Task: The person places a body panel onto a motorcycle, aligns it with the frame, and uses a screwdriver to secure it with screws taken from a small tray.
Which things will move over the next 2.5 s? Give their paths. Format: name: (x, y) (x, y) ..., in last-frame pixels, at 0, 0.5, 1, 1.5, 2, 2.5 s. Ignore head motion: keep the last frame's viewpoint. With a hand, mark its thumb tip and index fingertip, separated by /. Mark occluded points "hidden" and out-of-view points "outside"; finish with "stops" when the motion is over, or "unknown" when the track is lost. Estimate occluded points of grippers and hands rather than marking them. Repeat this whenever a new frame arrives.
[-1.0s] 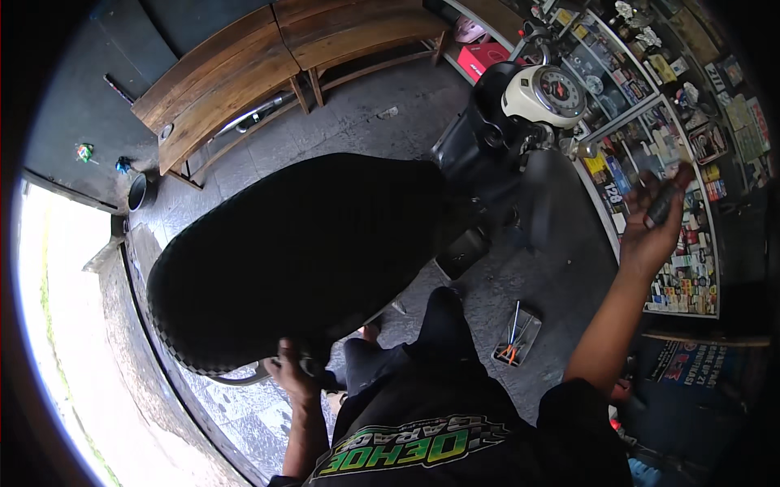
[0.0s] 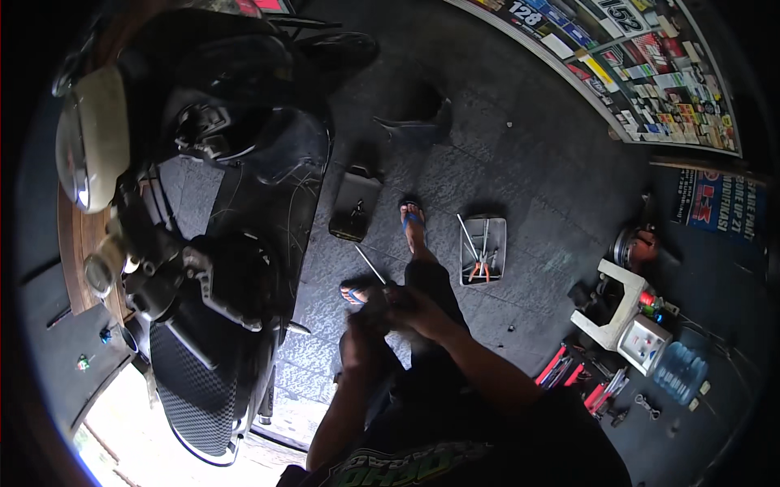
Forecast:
black plastic body panel: (414, 118) (414, 118) (414, 118) (438, 127) (427, 170) (380, 214)
red-handled screwdriver: (383, 281) (475, 233) (407, 187) (407, 187) (407, 187) hidden
left hand: (354, 309)/(370, 299) (355, 232)/(353, 238) (348, 192)/(348, 193) (354, 214)/(352, 210) (358, 194)/(357, 189) (357, 212)/(355, 207)
right hand: (394, 303)/(392, 288) (474, 242)/(487, 235) (422, 158)/(437, 141) (450, 130)/(459, 117) (459, 171)/(455, 155) (405, 222)/(407, 206)

